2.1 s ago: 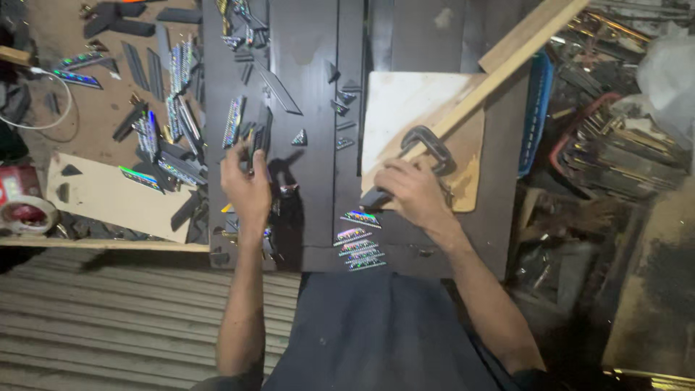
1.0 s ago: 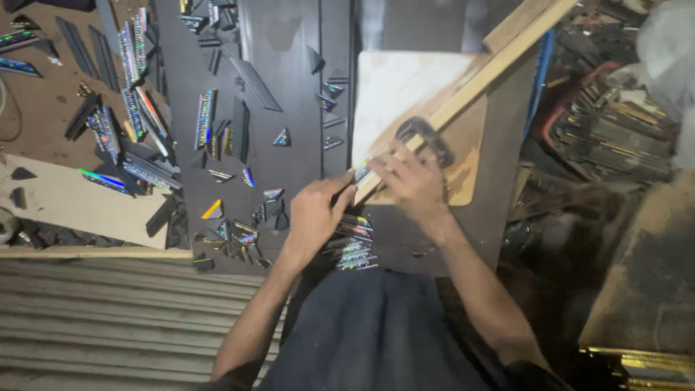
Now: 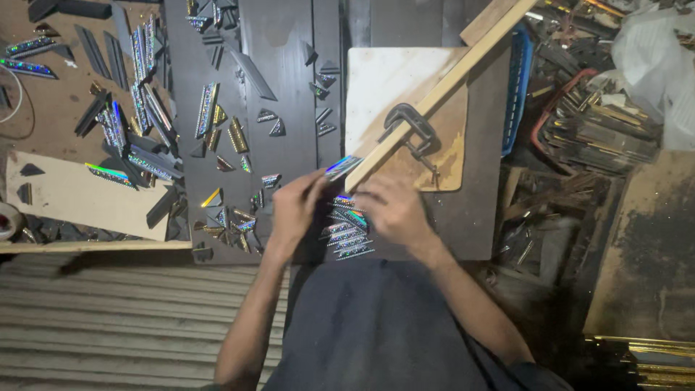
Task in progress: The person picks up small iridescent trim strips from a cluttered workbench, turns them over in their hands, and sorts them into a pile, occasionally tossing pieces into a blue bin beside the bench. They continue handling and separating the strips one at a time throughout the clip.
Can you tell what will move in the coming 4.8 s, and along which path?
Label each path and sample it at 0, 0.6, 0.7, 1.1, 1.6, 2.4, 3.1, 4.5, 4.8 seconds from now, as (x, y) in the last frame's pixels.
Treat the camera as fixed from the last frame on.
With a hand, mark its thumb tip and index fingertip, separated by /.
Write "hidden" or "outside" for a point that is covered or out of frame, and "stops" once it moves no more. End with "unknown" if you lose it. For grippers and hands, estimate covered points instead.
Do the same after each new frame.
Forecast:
wooden cutting sled with fence and C-clamp: (407, 121) (407, 43) (405, 95) (407, 121) (407, 121) (408, 117) (409, 114) (406, 103) (406, 103)
black-backed iridescent trim strip: (341, 168) (352, 89) (351, 142) (340, 201) (350, 201) (350, 201) hidden hidden hidden
glittery iridescent trim strip: (206, 110) (207, 97) (207, 105) (233, 146) (341, 166) (350, 164) (355, 203) hidden hidden
long gray-backed trim strip: (253, 76) (253, 76) (253, 76) (253, 76) (253, 76) (257, 84) (353, 159) hidden hidden
bunch of short iridescent strips: (350, 236) (350, 236) (350, 236) (350, 236) (350, 236) (350, 236) (350, 236) (358, 231) (354, 220)
left hand: (322, 179)/(320, 169) (212, 114)/(197, 111) (208, 120)/(196, 112) (249, 148)/(238, 141) (334, 177)/(330, 167) (235, 86)/(242, 70) (341, 164)/(338, 161) (347, 261)/(381, 226) (353, 252)/(367, 219)
right hand: (362, 208)/(356, 198) (376, 88)/(362, 78) (378, 134)/(357, 113) (358, 203)/(351, 193) (384, 173)/(377, 153) (376, 166)/(357, 144) (377, 157)/(361, 141) (394, 196)/(388, 185) (403, 207)/(396, 196)

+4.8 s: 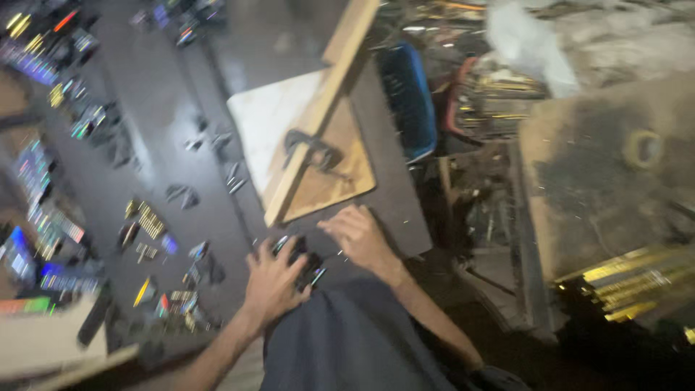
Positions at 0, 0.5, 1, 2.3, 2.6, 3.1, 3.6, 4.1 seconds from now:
bunch of short iridescent strips: (298, 261) (271, 246) hidden (244, 303) (242, 309) (213, 314) (285, 234) (414, 107)
small handful of iridescent strips: hidden hidden hidden (293, 278) (290, 280) (284, 286) (441, 113) hidden
left hand: (307, 291)/(309, 254) (298, 271)/(288, 252) (290, 254)/(281, 241) (250, 289)/(230, 287) (245, 295)/(227, 294) (215, 299)/(198, 298) (293, 214)/(285, 206) (409, 99)/(388, 98)
right hand: (333, 233)/(323, 225) (310, 198)/(301, 188) (281, 170)/(276, 163) (323, 283)/(302, 265) (319, 283)/(300, 266) (292, 283)/(283, 278) (429, 136)/(465, 111) (461, 199)/(458, 195)

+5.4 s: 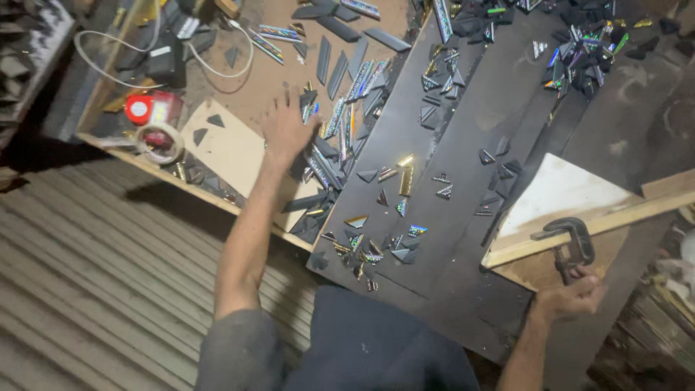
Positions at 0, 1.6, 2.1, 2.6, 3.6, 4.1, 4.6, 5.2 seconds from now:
wooden cutting sled with fence and C-clamp: (563, 228) (574, 265) (576, 269) (587, 267) (548, 265) (539, 248) (531, 234) (541, 257)
handful of long trim strips: (340, 122) hidden hidden hidden (332, 117) (359, 121) (341, 93) (451, 153)
right hand: (600, 274)/(585, 266) (571, 260)/(564, 261) (577, 263)/(574, 262) (591, 249)/(619, 246) (556, 275)/(570, 264) unknown

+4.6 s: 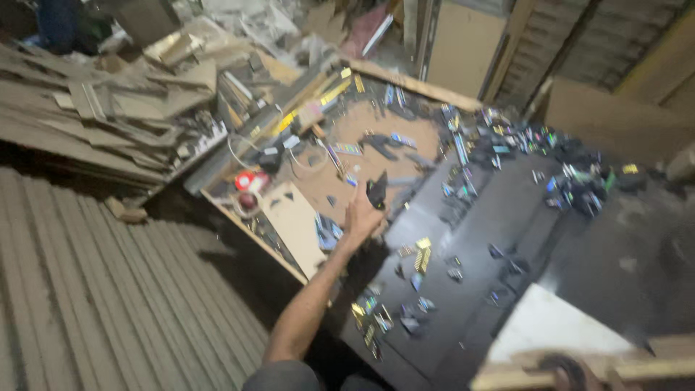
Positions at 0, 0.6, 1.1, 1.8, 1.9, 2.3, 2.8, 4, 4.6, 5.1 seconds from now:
wooden cutting sled with fence and C-clamp: (556, 358) (559, 379) (564, 384) (567, 389) (569, 388) (569, 388) (603, 307) (604, 302) (582, 360) (582, 362)
handful of long trim strips: (376, 192) (458, 252) (466, 277) hidden hidden hidden hidden hidden hidden hidden
iridescent trim strip: hidden hidden hidden (517, 281) (500, 353) (504, 385) (543, 304) outside stops
glittery iridescent trim strip: hidden hidden hidden (468, 307) (468, 307) (468, 307) (455, 312) (519, 302) (493, 378) outside
gray-backed iridescent trim strip: hidden hidden hidden (462, 250) (462, 250) (462, 250) (462, 250) (462, 250) (474, 253) (511, 358)
left hand: (389, 205)/(369, 175) (456, 254)/(446, 236) (473, 289)/(476, 274) (486, 280)/(493, 265) (469, 342)/(472, 333) outside/(475, 387) (441, 301)/(451, 301) (472, 292)/(466, 286) (471, 257)/(475, 249) (487, 361)/(487, 353)
right hand: (555, 362)/(577, 350) (551, 379)/(569, 369) (552, 388)/(572, 377) outside/(590, 390) outside outside/(510, 376) (554, 320)/(545, 303) (558, 318)/(549, 300) (505, 386)/(507, 377) outside/(523, 367)

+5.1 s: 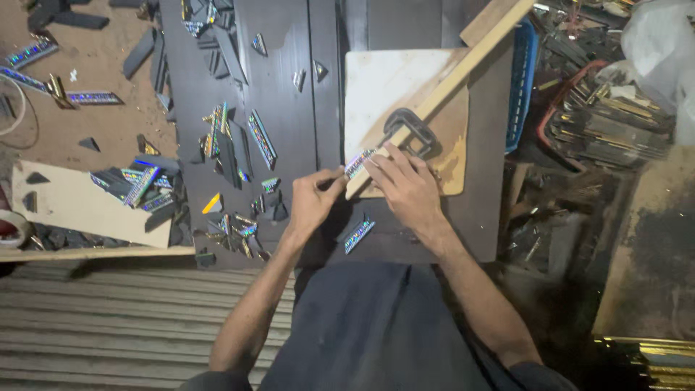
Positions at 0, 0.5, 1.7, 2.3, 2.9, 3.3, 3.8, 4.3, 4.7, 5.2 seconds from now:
wooden cutting sled with fence and C-clamp: (407, 124) (407, 62) (404, 55) (406, 121) (406, 121) (407, 122) (407, 93) (407, 119) (408, 121) (407, 59)
gray-backed iridescent trim strip: (356, 164) (350, 110) (339, 218) (339, 218) hidden hidden hidden hidden hidden hidden
blue iridescent trim strip: (262, 139) (252, 132) (342, 108) (353, 185) hidden hidden hidden hidden hidden hidden
iridescent trim strip: (216, 129) (216, 129) (216, 129) (221, 126) (353, 188) (357, 167) (353, 140) (354, 211) hidden hidden
black-backed iridescent trim strip: (240, 149) (240, 149) (240, 149) (240, 149) (240, 149) (240, 149) (245, 138) (292, 172) (361, 158) (346, 109)
black-backed iridescent trim strip: (228, 163) (228, 163) (228, 163) (228, 163) (228, 163) (228, 163) (228, 163) (228, 163) (228, 163) (211, 167)
left hand: (345, 177)/(344, 168) (261, 143)/(245, 150) (300, 152)/(295, 144) (222, 118)/(216, 111) (351, 197)/(348, 179) (358, 170)/(349, 173) (254, 147)/(237, 138) (285, 171)/(284, 166) (352, 166)/(348, 164) (230, 176)/(192, 165)
right hand: (376, 185)/(369, 164) (376, 110)/(356, 94) (380, 102)/(366, 83) (368, 183)/(361, 180) (375, 181)/(366, 170) (378, 183)/(366, 156) (376, 138)/(358, 119) (358, 222)/(351, 207) (380, 184)/(372, 164) (372, 104)/(358, 90)

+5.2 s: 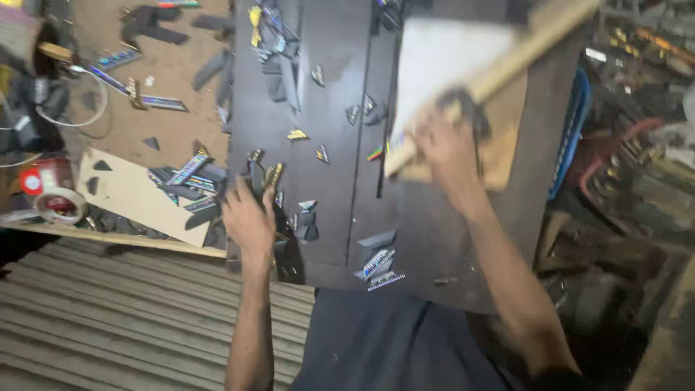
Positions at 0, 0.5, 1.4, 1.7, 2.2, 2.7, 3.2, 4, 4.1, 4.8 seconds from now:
wooden cutting sled with fence and C-clamp: (458, 105) (450, 167) (465, 79) (452, 159) (452, 164) (452, 164) (452, 164) (452, 164) (452, 164) (451, 153)
black-backed iridescent trim strip: (391, 146) (378, 240) (381, 235) (381, 235) hidden hidden hidden hidden hidden hidden
black-backed iridescent trim strip: (256, 182) (265, 174) (402, 117) (392, 190) hidden hidden hidden hidden hidden hidden
bunch of black and iridescent strips: hidden hidden (380, 266) (380, 266) (384, 260) (362, 272) (358, 224) (563, 158) (574, 156) hidden
left hand: (271, 190)/(238, 176) (281, 192)/(252, 183) (316, 186)/(313, 175) (320, 211)/(308, 190) (386, 282)/(394, 238) (359, 265)/(372, 256) (376, 234)/(361, 216) (576, 130)/(564, 146) (570, 134)/(561, 141) (279, 185)/(276, 173)
right hand: (417, 143)/(405, 128) (384, 241)/(389, 232) (423, 128)/(409, 110) (411, 198)/(399, 171) (426, 240)/(429, 222) (428, 265)/(433, 249) (467, 257)/(471, 245) (542, 298)/(543, 288) (541, 287)/(544, 277) (506, 177)/(505, 166)

